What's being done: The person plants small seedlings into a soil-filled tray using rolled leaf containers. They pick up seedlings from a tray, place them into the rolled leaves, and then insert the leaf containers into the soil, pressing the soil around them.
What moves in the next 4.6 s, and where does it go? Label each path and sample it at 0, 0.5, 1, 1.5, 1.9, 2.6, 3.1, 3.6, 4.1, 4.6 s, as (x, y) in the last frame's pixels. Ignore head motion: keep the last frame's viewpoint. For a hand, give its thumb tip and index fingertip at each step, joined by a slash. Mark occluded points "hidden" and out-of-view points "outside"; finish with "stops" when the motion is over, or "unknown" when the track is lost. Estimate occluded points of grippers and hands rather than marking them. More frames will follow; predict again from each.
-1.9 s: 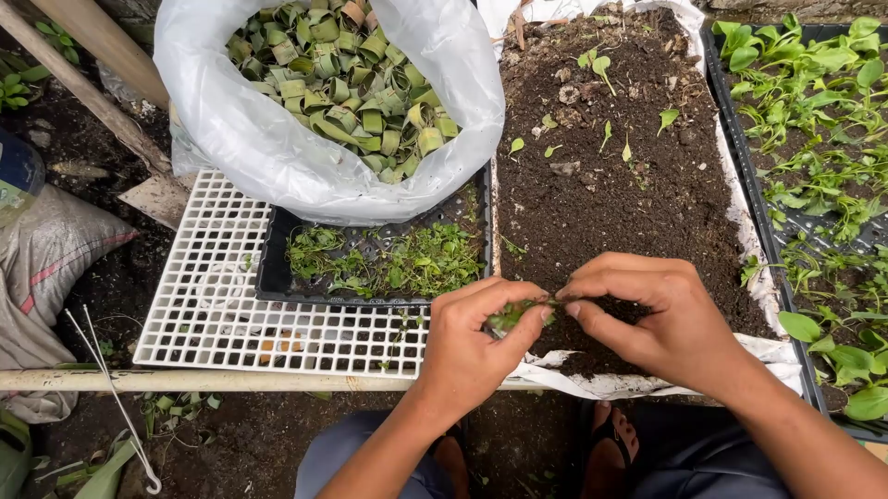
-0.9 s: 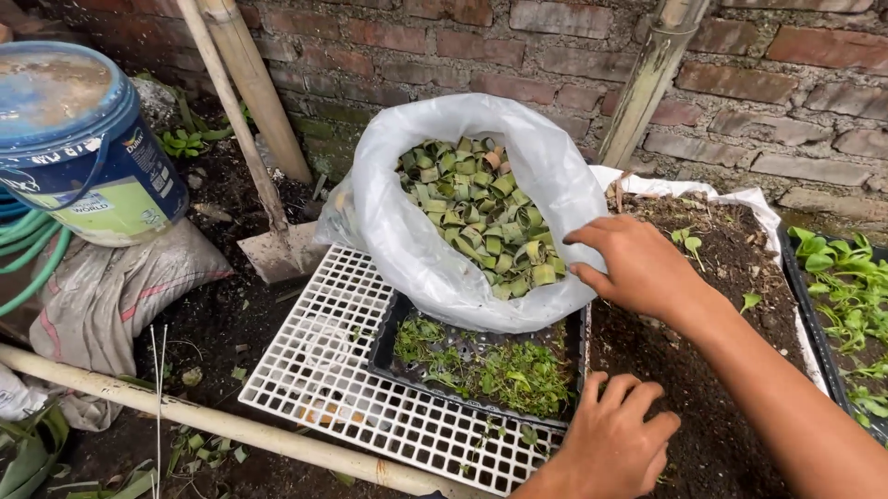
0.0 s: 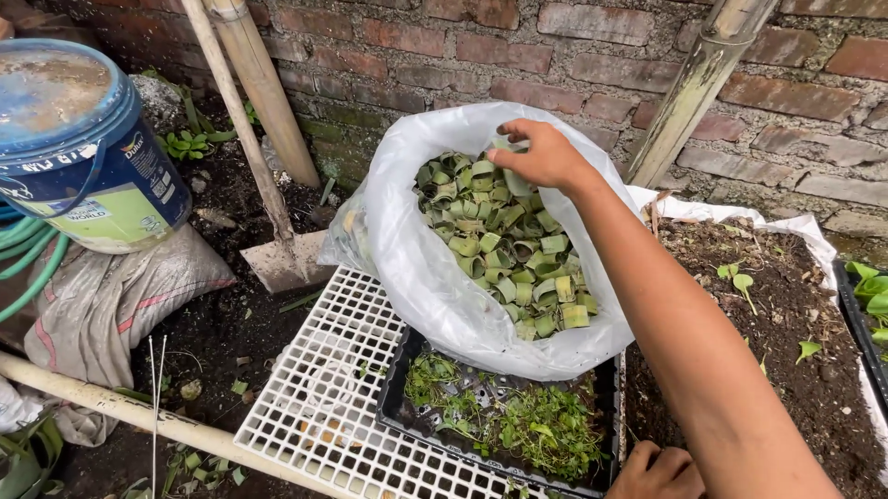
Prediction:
rolled leaf cup: hidden hidden hidden hidden hidden hidden hidden (530, 219) (715, 480) outside
pale green rolled leaf: hidden hidden hidden (574, 245) (716, 454) outside hidden hidden hidden hidden
left hand: (706, 479)/(704, 493) outside outside/(731, 486) outside/(737, 486) outside/(699, 429) outside outside/(730, 478) (674, 478)/(694, 453) (692, 483)/(670, 437) outside/(739, 491)
right hand: (494, 158)/(502, 134) (506, 277)/(514, 263) (576, 295)/(563, 275) (591, 244)/(571, 234) (740, 456)/(737, 441) outside (583, 235)/(582, 203) (534, 239)/(513, 197) (708, 493)/(691, 445) outside

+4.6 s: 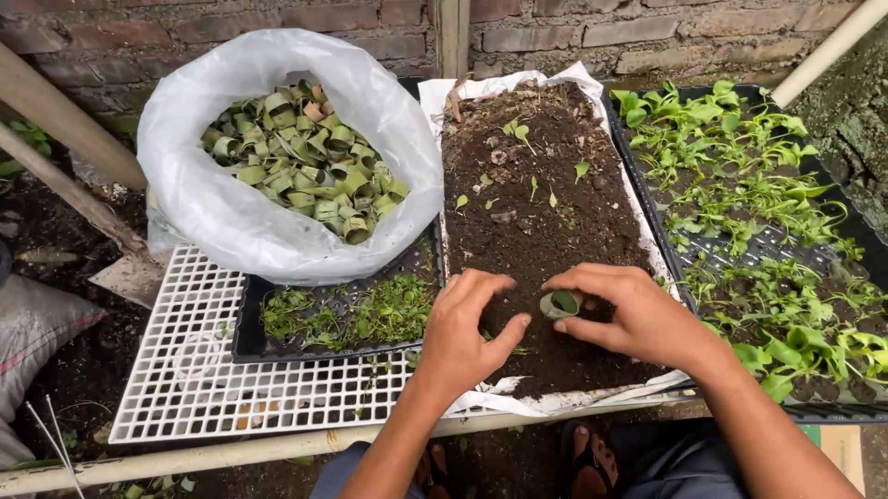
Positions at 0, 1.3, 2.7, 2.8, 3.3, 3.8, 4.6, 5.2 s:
rolled leaf cup: (561, 304) hidden hidden (519, 308) (519, 308) (519, 308) (527, 269) (536, 268)
small green seedling: (497, 341) (451, 287) (395, 253) (398, 257) (415, 263) (414, 263) (437, 273) (461, 302)
left hand: (526, 318)/(509, 288) (437, 284)/(442, 281) (383, 255)/(393, 249) (388, 261)/(398, 256) (407, 266)/(414, 261) (407, 261)/(416, 256) (427, 275)/(434, 272) (450, 299)/(458, 297)
right hand: (562, 323)/(543, 293) (484, 324)/(477, 309) (470, 281)/(459, 258) (488, 274)/(473, 248) (479, 271)/(467, 255) (481, 295)/(480, 273) (532, 291)/(507, 261) (516, 352)/(514, 347)

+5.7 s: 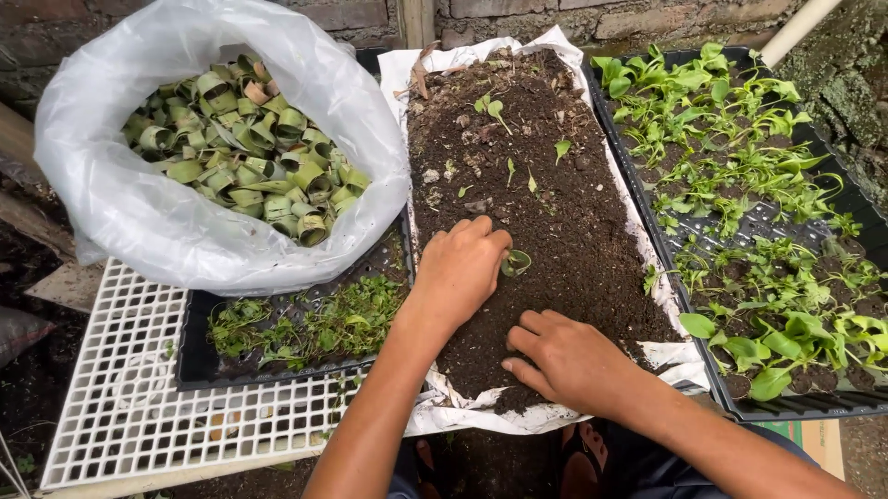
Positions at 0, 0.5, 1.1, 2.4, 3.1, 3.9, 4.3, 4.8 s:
left hand: (498, 254)/(496, 254) (500, 250)/(496, 253) (490, 260)/(496, 262) (492, 267)/(502, 275) (506, 256)/(509, 242) (490, 256)/(504, 255) (496, 254)/(504, 261) (491, 258)/(500, 266)
right hand: (504, 366)/(522, 355) (511, 359)/(527, 355) (518, 338)/(523, 345) (578, 177)/(560, 192) (536, 263)/(521, 249) (544, 286)/(516, 273) (538, 288)/(513, 276) (517, 284)/(519, 252)

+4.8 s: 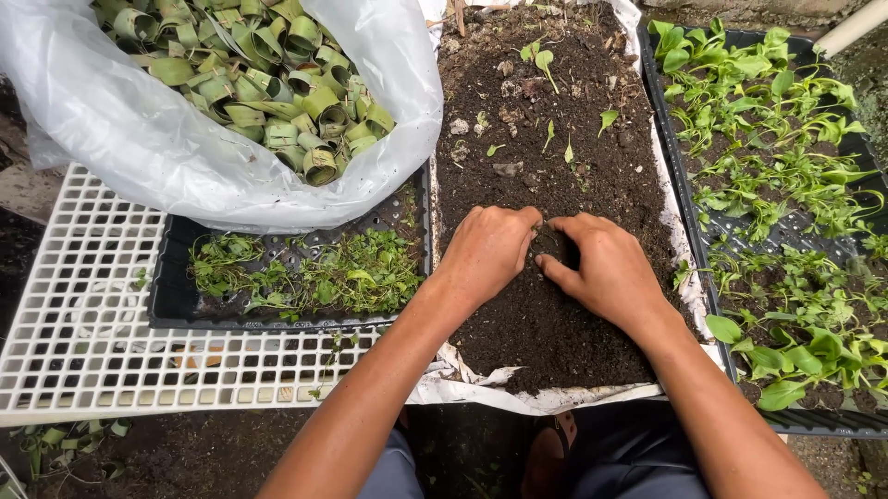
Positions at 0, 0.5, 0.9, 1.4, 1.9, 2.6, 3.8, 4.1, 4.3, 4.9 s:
rolled leaf cup: (537, 236) (503, 308) stops
small green seedling: hidden (493, 271) (496, 275) (499, 269) (502, 273) (504, 270) (502, 272) (511, 280) (516, 274) (520, 271)
left hand: (524, 229)/(531, 239) (484, 281)/(493, 279) (486, 282)/(498, 277) (488, 279)/(500, 277) (496, 278)/(503, 270) (503, 275)/(507, 271) (494, 285)/(504, 271) (497, 286)/(514, 265) (500, 281)/(512, 271) (499, 275)/(509, 275)
right hand: (546, 261)/(551, 226) (545, 279)/(539, 241) (547, 336)/(538, 327) (534, 294)/(517, 277) (540, 310)/(519, 302) (566, 285)/(567, 273) (577, 264)/(568, 229) (536, 306)/(521, 304) (544, 308)/(523, 301) (547, 306)/(522, 299)

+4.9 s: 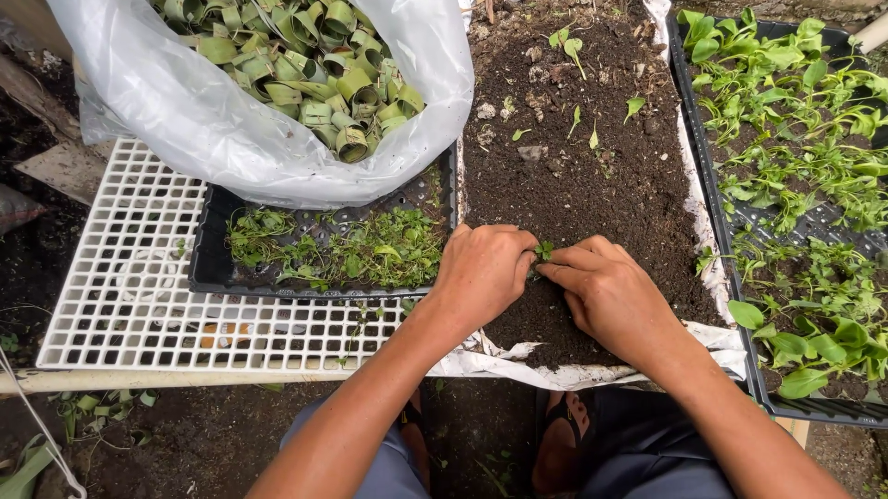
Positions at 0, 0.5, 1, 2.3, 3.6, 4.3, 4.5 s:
rolled leaf cup: (537, 270) (537, 270) (537, 270) (538, 280) (739, 301) outside outside
small green seedling: (544, 251) (516, 236) (537, 253) (543, 256) (608, 264) hidden hidden
left hand: (523, 254)/(533, 255) (501, 241)/(510, 241) (521, 268)/(532, 272) (522, 269)/(532, 276) (538, 286)/(535, 231) (519, 281)/(519, 233) (518, 285)/(520, 236)
right hand: (568, 286)/(544, 280) (544, 301)/(538, 277) (561, 281)/(545, 268) (571, 298)/(541, 290) (618, 299)/(616, 259) (868, 257)/(882, 234) (863, 262)/(879, 238)

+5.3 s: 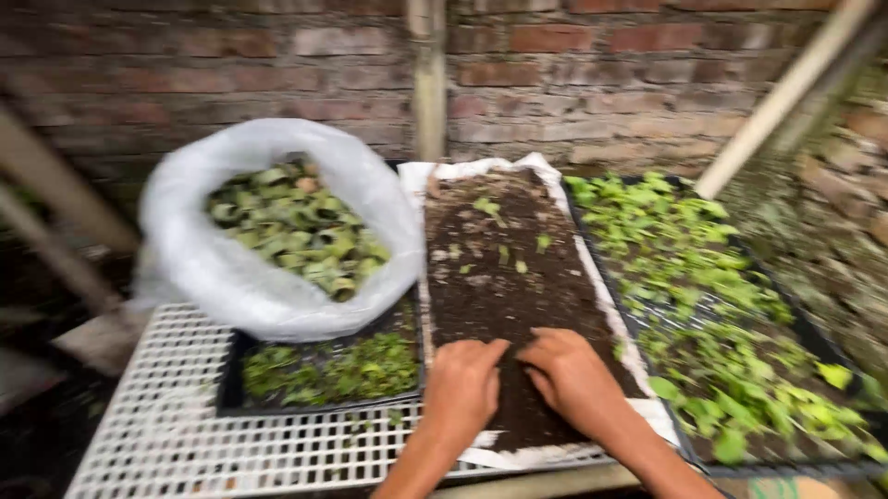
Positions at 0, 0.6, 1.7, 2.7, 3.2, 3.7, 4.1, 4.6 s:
rolled leaf cup: hidden hidden (529, 336) (500, 362) stops
small green seedling: hidden hidden hidden hidden hidden (417, 347) (433, 327) (469, 312)
left hand: (497, 376)/(507, 347) (444, 317)/(446, 289) (512, 328)/(515, 323) (357, 353)/(355, 340) (336, 335)/(340, 334) (409, 328)/(411, 330) (426, 331)/(420, 306) (410, 365)/(414, 349)
right hand: (530, 374)/(521, 364) (517, 371)/(517, 362) (530, 367)/(533, 312) (510, 373)/(501, 339) (511, 373)/(503, 341) (436, 344)/(427, 323) (443, 313)/(439, 302) (483, 302)/(479, 294)

